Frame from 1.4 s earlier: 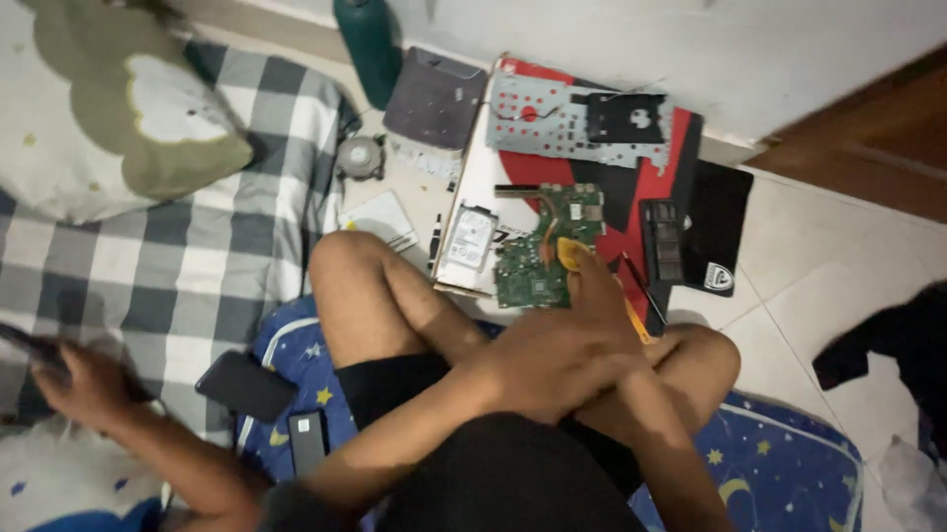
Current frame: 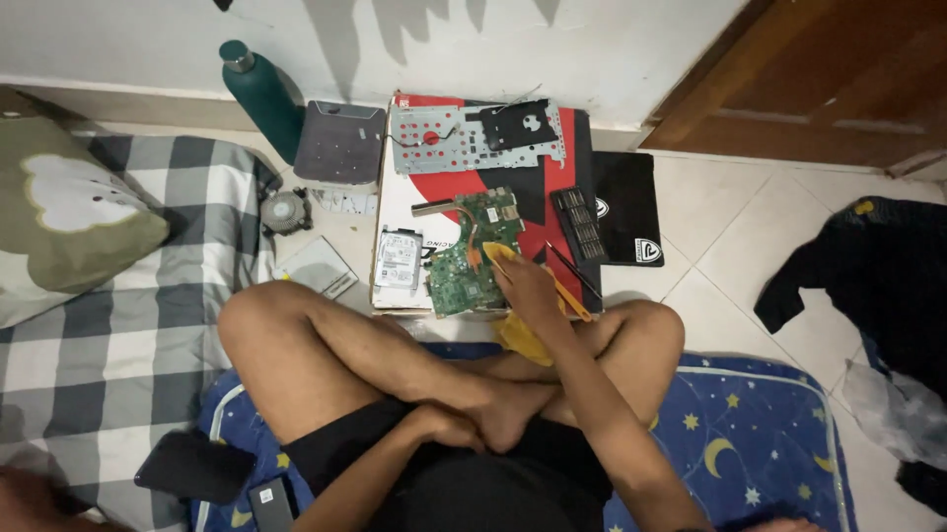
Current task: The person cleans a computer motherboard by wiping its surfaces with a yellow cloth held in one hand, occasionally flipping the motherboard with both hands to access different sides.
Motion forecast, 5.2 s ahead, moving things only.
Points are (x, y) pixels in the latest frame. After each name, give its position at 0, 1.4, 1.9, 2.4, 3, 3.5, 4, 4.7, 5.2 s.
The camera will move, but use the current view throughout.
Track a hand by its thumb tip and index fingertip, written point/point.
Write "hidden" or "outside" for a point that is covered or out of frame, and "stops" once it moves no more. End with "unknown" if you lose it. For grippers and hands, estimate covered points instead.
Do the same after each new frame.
yellow cloth: (516, 313) (501, 256) (504, 249) (499, 254) (501, 253) (499, 258) (500, 262) (499, 263) (506, 251)

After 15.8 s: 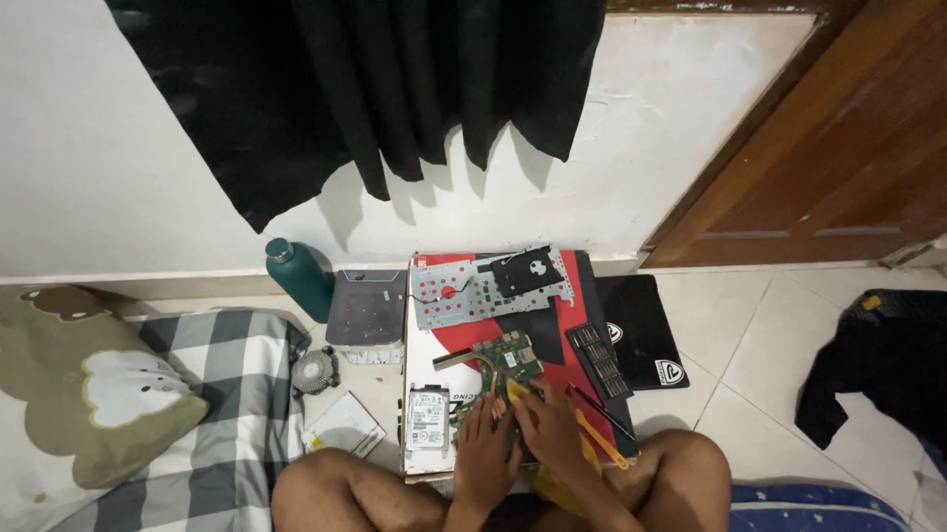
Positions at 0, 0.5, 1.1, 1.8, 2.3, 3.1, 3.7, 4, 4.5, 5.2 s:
right hand: (517, 407)/(520, 396) (512, 415)/(514, 393) (510, 412)/(518, 383) (515, 432)/(523, 396) (519, 436)/(526, 399) (505, 405)/(518, 378) (510, 425)/(524, 393) (505, 411)/(518, 382) (511, 416)/(522, 387) (514, 423)/(524, 391)

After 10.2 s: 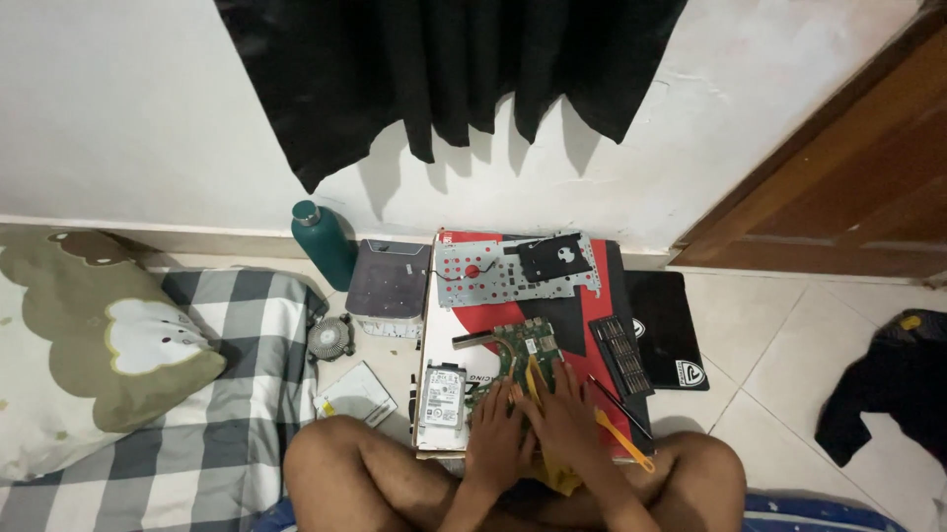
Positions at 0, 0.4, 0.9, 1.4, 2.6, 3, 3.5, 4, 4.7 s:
yellow cloth: (534, 377) (541, 391) (544, 395) (547, 398) (536, 376) (535, 379) (534, 376) (535, 377) (542, 387)
right hand: (523, 404)/(536, 373) (529, 421)/(537, 393) (530, 427)/(543, 395) (533, 429)/(547, 395) (522, 405)/(531, 378) (520, 406)/(533, 376) (517, 404)/(531, 373) (521, 407)/(527, 390) (528, 417)/(544, 385)

